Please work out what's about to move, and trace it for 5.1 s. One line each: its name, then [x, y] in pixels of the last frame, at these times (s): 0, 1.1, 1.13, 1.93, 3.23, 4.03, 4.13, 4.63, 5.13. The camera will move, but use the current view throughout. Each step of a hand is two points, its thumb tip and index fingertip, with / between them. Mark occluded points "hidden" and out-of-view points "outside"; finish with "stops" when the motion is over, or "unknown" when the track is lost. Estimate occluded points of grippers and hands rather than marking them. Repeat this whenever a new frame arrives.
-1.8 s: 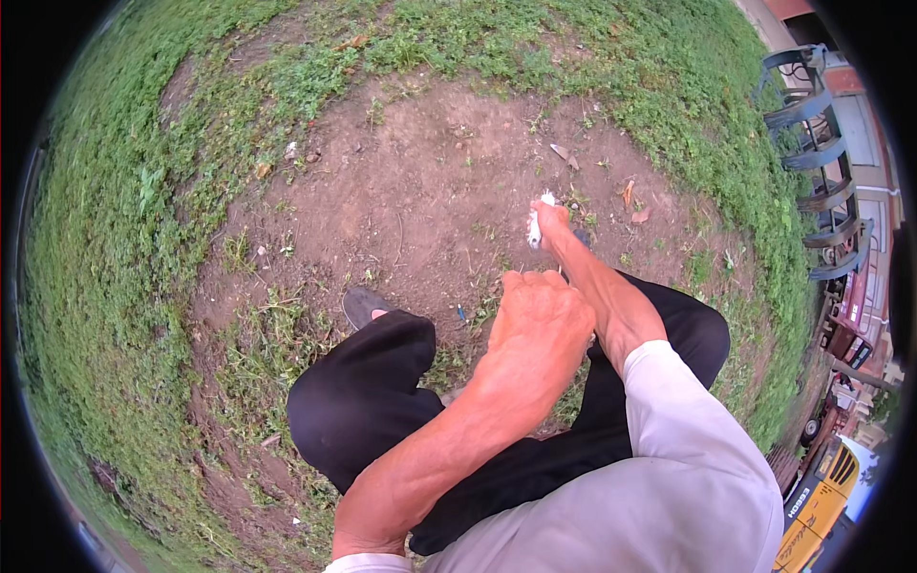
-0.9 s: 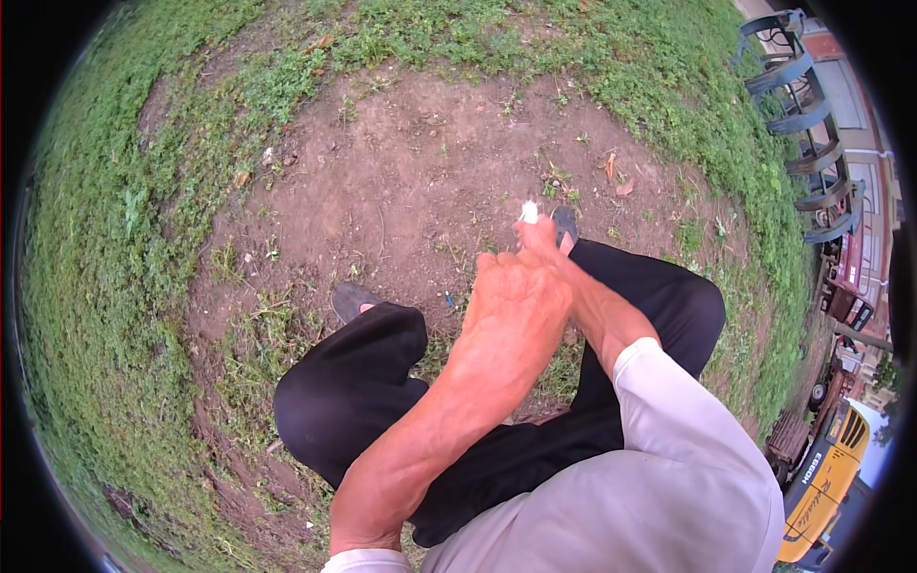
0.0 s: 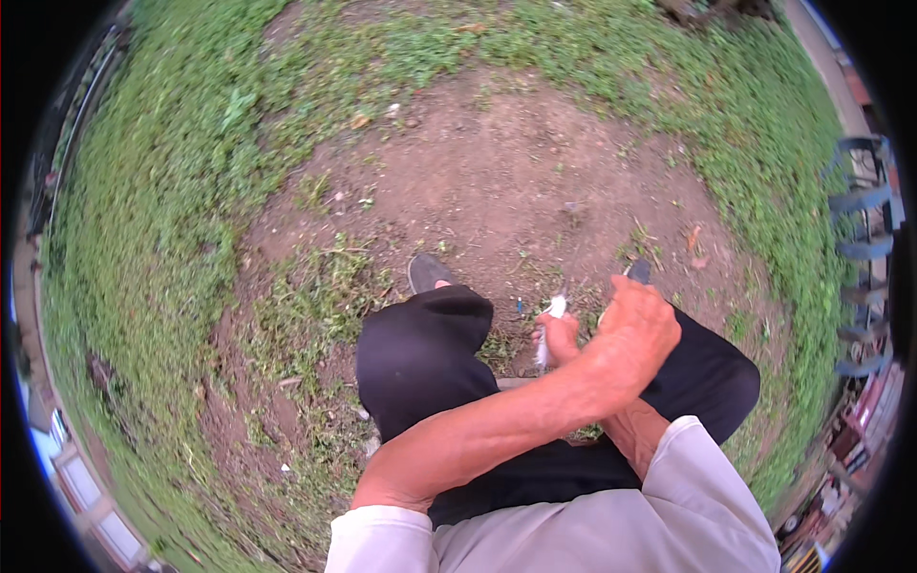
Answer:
small hand hoe with white cloth-wrapped handle: [560, 292] [396, 145] [399, 133] [438, 237] [448, 242] [402, 184] [400, 184] [363, 176] [400, 239]
left hand: [637, 329]/[635, 319] [575, 216]/[561, 179] [569, 212]/[554, 175] [571, 235]/[557, 213] [579, 257]/[569, 227] [575, 253]/[565, 225] [565, 252]/[556, 222] [514, 225]/[494, 183] [543, 240]/[530, 205]
right hand: [540, 320]/[544, 319] [400, 166]/[409, 173] [396, 158]/[405, 165] [443, 252]/[455, 255] [452, 252]/[465, 257] [406, 196]/[422, 204] [402, 196]/[417, 204] [367, 189]/[381, 194] [407, 253]/[423, 254]

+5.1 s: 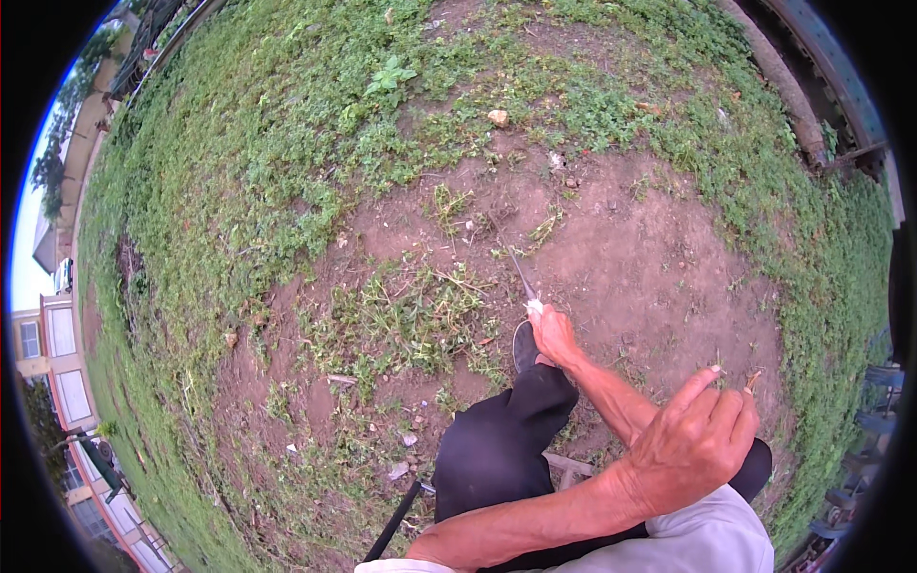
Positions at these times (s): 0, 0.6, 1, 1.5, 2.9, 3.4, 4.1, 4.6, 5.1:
small hand hoe with white cloth-wrapped handle: [529, 292] [536, 236] [536, 274] [529, 244] [532, 286] [585, 353] [585, 285] [567, 333] [555, 326]
left hand: [735, 424]/[741, 395] [735, 416]/[738, 390] [734, 430]/[737, 407] [723, 420]/[730, 383] [744, 426]/[735, 418] [748, 438]/[746, 429] [755, 467]/[751, 466] [747, 466]/[744, 466] [747, 461]/[743, 460]
right hand: [532, 310]/[543, 315] [536, 250]/[540, 266] [542, 292]/[547, 301] [527, 259]/[530, 275] [536, 301]/[548, 307] [587, 368]/[598, 372] [580, 305]/[588, 316] [568, 349]/[580, 354] [561, 345]/[572, 348]

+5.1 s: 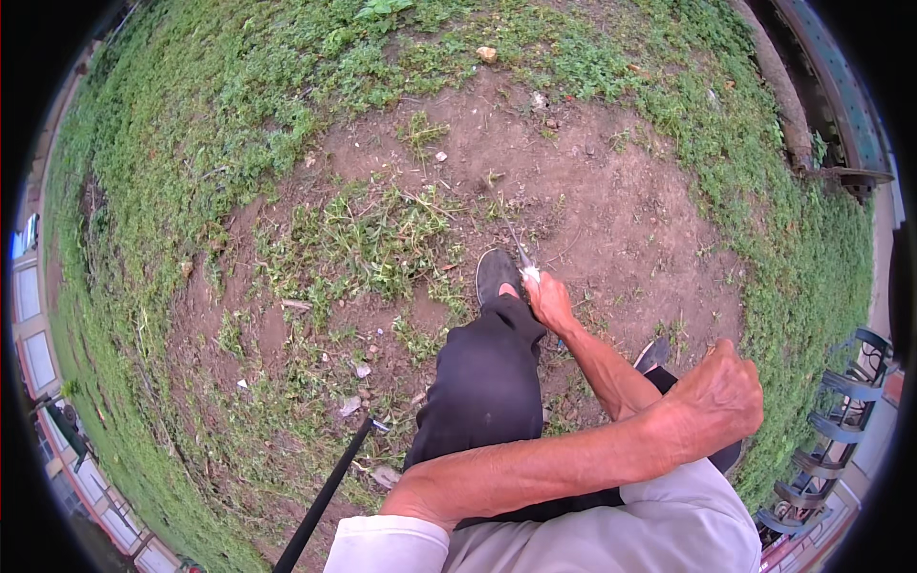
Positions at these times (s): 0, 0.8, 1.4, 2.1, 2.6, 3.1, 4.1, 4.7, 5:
small hand hoe with white cloth-wrapped handle: [524, 259] [461, 175] [544, 277] [448, 239] [509, 297] [476, 249] [503, 255] [485, 217] [520, 290]
left hand: [727, 403]/[723, 402] [751, 382]/[743, 371] [741, 399]/[737, 393] [754, 388]/[758, 359] [764, 407]/[753, 397] [765, 399]/[754, 389] [757, 399]/[746, 390] [770, 405]/[758, 395] [762, 402]/[749, 394]
right hand: [529, 278]/[540, 284] [465, 193]/[477, 198] [551, 302]/[562, 299] [463, 260]/[473, 257] [529, 318]/[533, 307] [497, 269]/[507, 268] [513, 280]/[518, 267] [493, 243]/[504, 240] [530, 311]/[535, 297]

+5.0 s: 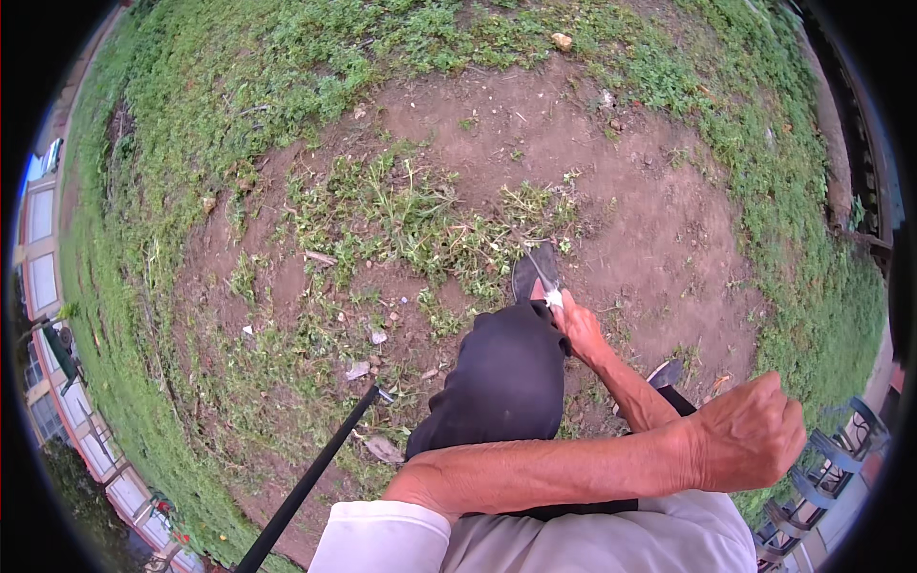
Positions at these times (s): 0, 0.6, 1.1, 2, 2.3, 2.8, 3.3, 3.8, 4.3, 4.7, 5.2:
small hand hoe with white cloth-wrapped handle: [547, 285] [485, 222] [535, 278] [522, 258] [501, 212] [543, 267] [526, 271] [493, 211] [555, 297] [501, 208] [551, 287]
right hand: [555, 308]/[561, 295] [501, 247]/[513, 244] [551, 301]/[556, 278] [543, 281]/[549, 261] [507, 240]/[517, 232] [555, 290]/[561, 272] [537, 292]/[547, 284] [513, 238]/[525, 234] [563, 316]/[572, 295] [515, 235]/[528, 231] [559, 308]/[568, 292]

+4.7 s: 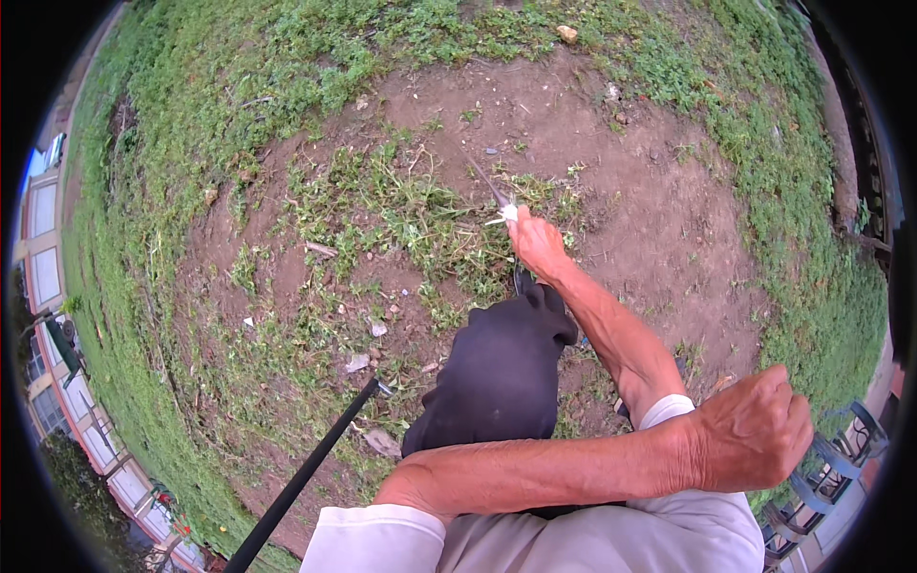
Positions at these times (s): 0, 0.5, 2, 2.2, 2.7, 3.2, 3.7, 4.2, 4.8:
small hand hoe with white cloth-wrapped handle: [502, 201] [552, 281] [634, 308] [656, 311] [701, 321] [779, 339] [752, 237] [469, 151] [364, 195]
left hand: [778, 447]/[772, 432] [776, 456]/[770, 440] [768, 458]/[765, 453] [760, 441]/[761, 436] [764, 391]/[765, 381] [742, 396]/[725, 360] [715, 313]/[709, 285] [468, 194]/[450, 197] [370, 216]/[360, 223]
right hand: [516, 228]/[530, 224] [559, 302]/[569, 287] [633, 332]/[624, 343] [648, 337]/[644, 347] [707, 367]/[723, 345] [712, 396]/[726, 371] [667, 420]/[721, 369] [657, 392]/[681, 349] [686, 404]/[701, 376]

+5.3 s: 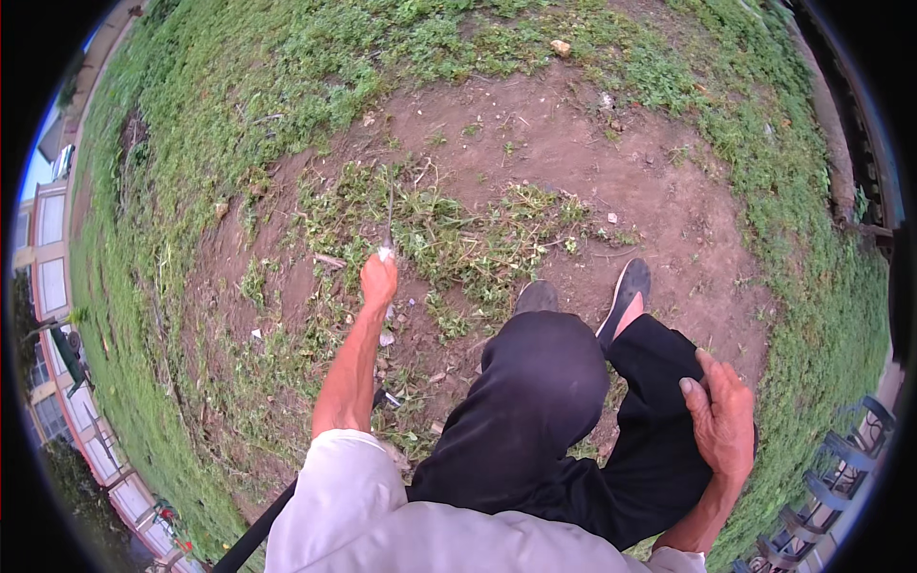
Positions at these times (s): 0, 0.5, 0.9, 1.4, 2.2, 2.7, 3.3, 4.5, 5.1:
small hand hoe with white cloth-wrapped handle: [388, 241] [410, 362] [378, 382] [351, 231] [405, 388] [348, 238] [400, 367] [487, 271] [407, 413]
left hand: [391, 256]/[384, 263] [414, 379]/[410, 383] [387, 395]/[394, 404] [356, 250]/[348, 256] [406, 404]/[407, 409] [352, 257]/[352, 263] [403, 384]/[401, 387] [482, 293]/[469, 292] [408, 431]/[398, 432]

